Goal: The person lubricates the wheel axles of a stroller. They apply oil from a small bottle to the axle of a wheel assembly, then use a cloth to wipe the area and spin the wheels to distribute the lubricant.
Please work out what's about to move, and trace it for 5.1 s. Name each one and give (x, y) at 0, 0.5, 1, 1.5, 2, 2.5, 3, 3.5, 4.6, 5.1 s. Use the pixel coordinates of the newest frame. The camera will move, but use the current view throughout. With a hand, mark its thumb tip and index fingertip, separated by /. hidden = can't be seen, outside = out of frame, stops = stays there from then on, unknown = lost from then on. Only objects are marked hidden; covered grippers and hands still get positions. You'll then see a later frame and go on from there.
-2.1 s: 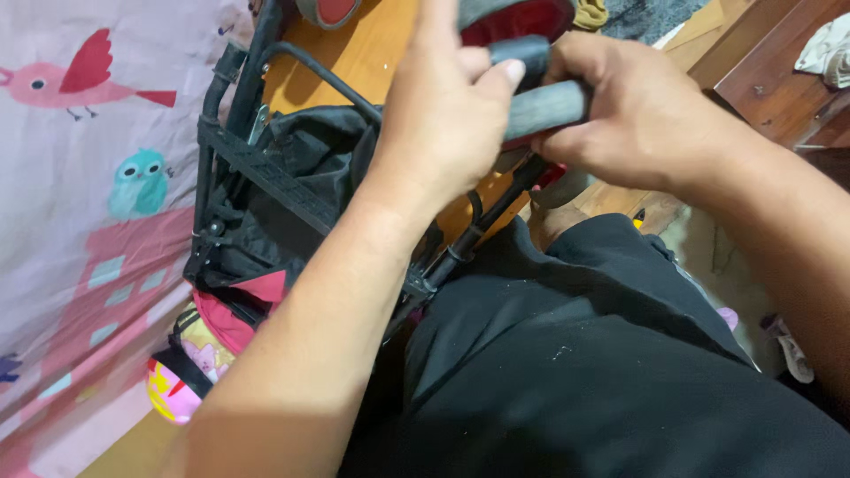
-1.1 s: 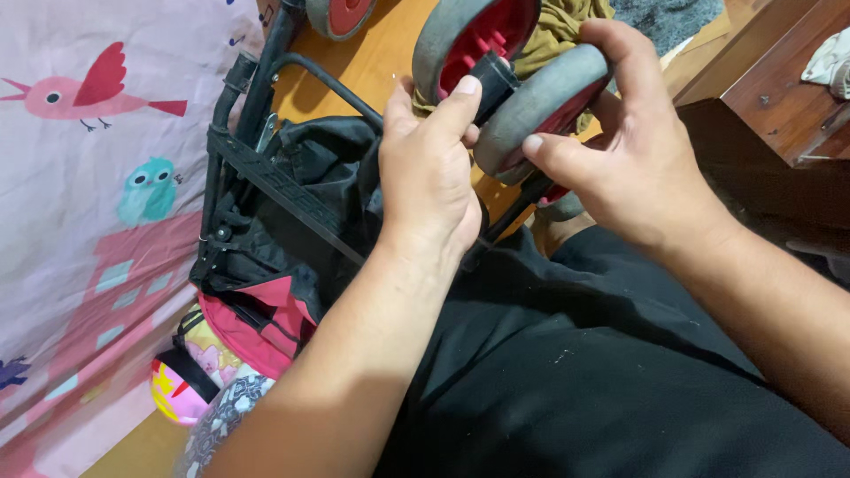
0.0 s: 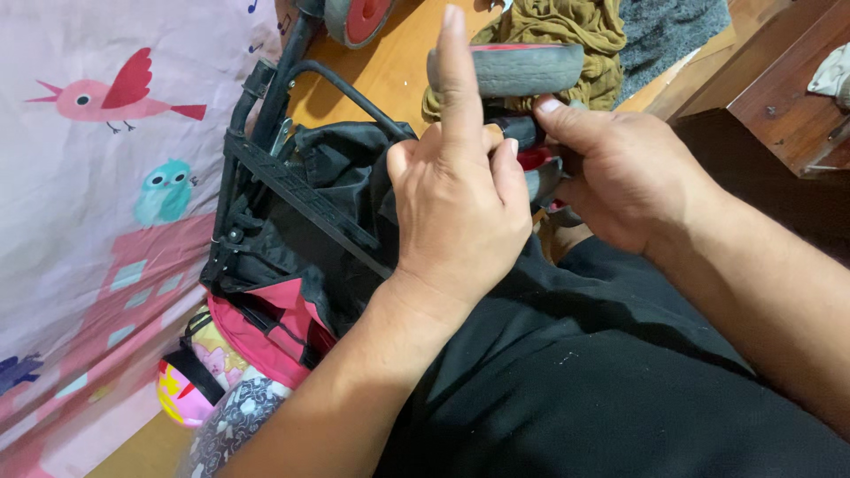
grey and red double wheel assembly: (511, 122) (533, 122) (531, 112) (529, 100) (519, 114) (534, 98) (554, 81) (526, 125) (525, 101) (537, 101)
left hand: (505, 148)/(429, 32) (548, 187)/(508, 50) (566, 196)/(451, 29) (519, 152)/(498, 98) (545, 190)/(522, 152) (456, 72)/(511, 66) (464, 108)/(476, 66) (498, 150)/(511, 169) (510, 179)/(490, 118) (526, 174)/(473, 131)
right hand: (553, 103)/(521, 114) (553, 119)/(507, 113) (548, 111)/(506, 98) (557, 93)/(519, 80) (552, 100)/(507, 91) (557, 94)/(526, 80) (597, 63)/(539, 77) (569, 103)/(524, 120) (578, 87)/(507, 75) (566, 78)/(506, 90)

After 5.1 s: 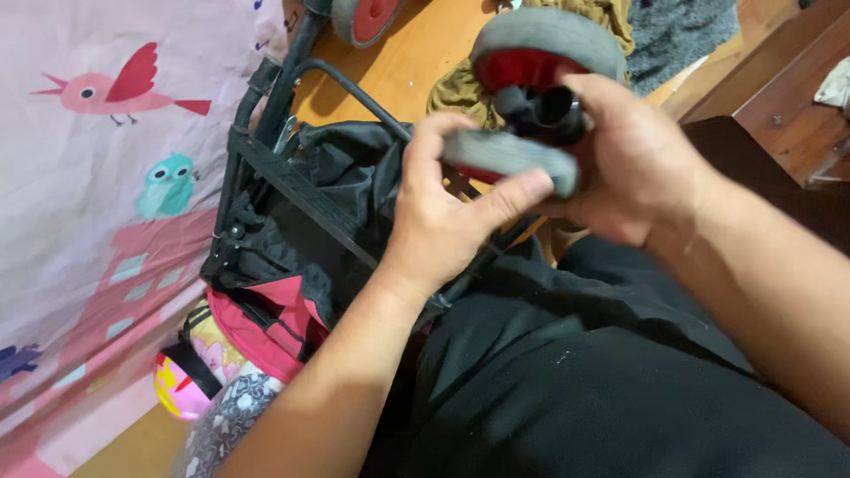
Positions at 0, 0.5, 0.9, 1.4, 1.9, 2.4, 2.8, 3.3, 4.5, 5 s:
grey and red double wheel assembly: (534, 106) (529, 114) (522, 106) (490, 97) (498, 89) (486, 89) (509, 108) (515, 99) (523, 103) (518, 119)
mustard brown cloth: (465, 90) (465, 90) (465, 90) (586, 20) (609, 103) (614, 107) (602, 95) (584, 67) (632, 0) (643, 34)
left hand: (521, 179)/(470, 134) (559, 77)/(555, 73) (561, 93)/(560, 80) (515, 78)/(525, 68) (519, 78)/(520, 46) (529, 91)/(513, 54) (541, 107)/(544, 75) (550, 66)/(547, 69) (506, 83)/(520, 84) (534, 128)/(528, 85)
right hand: (563, 84)/(503, 94) (576, 50)/(536, 67) (600, 42)/(578, 55) (626, 54)/(634, 47) (583, 32)/(578, 29) (590, 48)/(572, 36) (580, 101)/(548, 69) (571, 68)/(552, 46) (560, 92)/(550, 74) (568, 114)/(549, 100)

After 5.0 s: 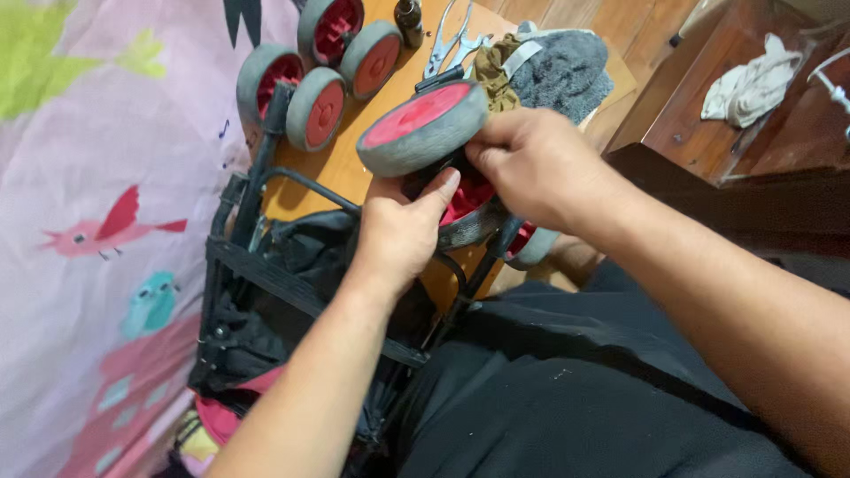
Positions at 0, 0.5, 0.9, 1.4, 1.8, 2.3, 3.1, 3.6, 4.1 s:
grey and red double wheel assembly: (441, 166) (424, 164) (417, 160) (417, 162) (416, 164) (419, 173) (378, 149) (355, 142) (349, 134)
mustard brown cloth: (494, 82) (490, 93) (484, 92) (476, 85) (484, 90) (493, 96) (486, 85) (487, 119) (436, 117)
left hand: (455, 170)/(442, 138) (438, 164)/(425, 133) (436, 162)/(418, 131) (435, 158)/(424, 132) (434, 159)/(417, 127) (411, 178)/(441, 164) (319, 143)/(423, 124) (312, 130)/(403, 96) (365, 132)/(407, 105)
right hand: (478, 153)/(462, 146) (462, 177)/(441, 149) (453, 175)/(435, 144) (455, 178)/(433, 146) (447, 168)/(438, 138) (479, 120)/(458, 125) (457, 141)/(449, 150) (503, 70)/(474, 53) (458, 171)/(407, 45)

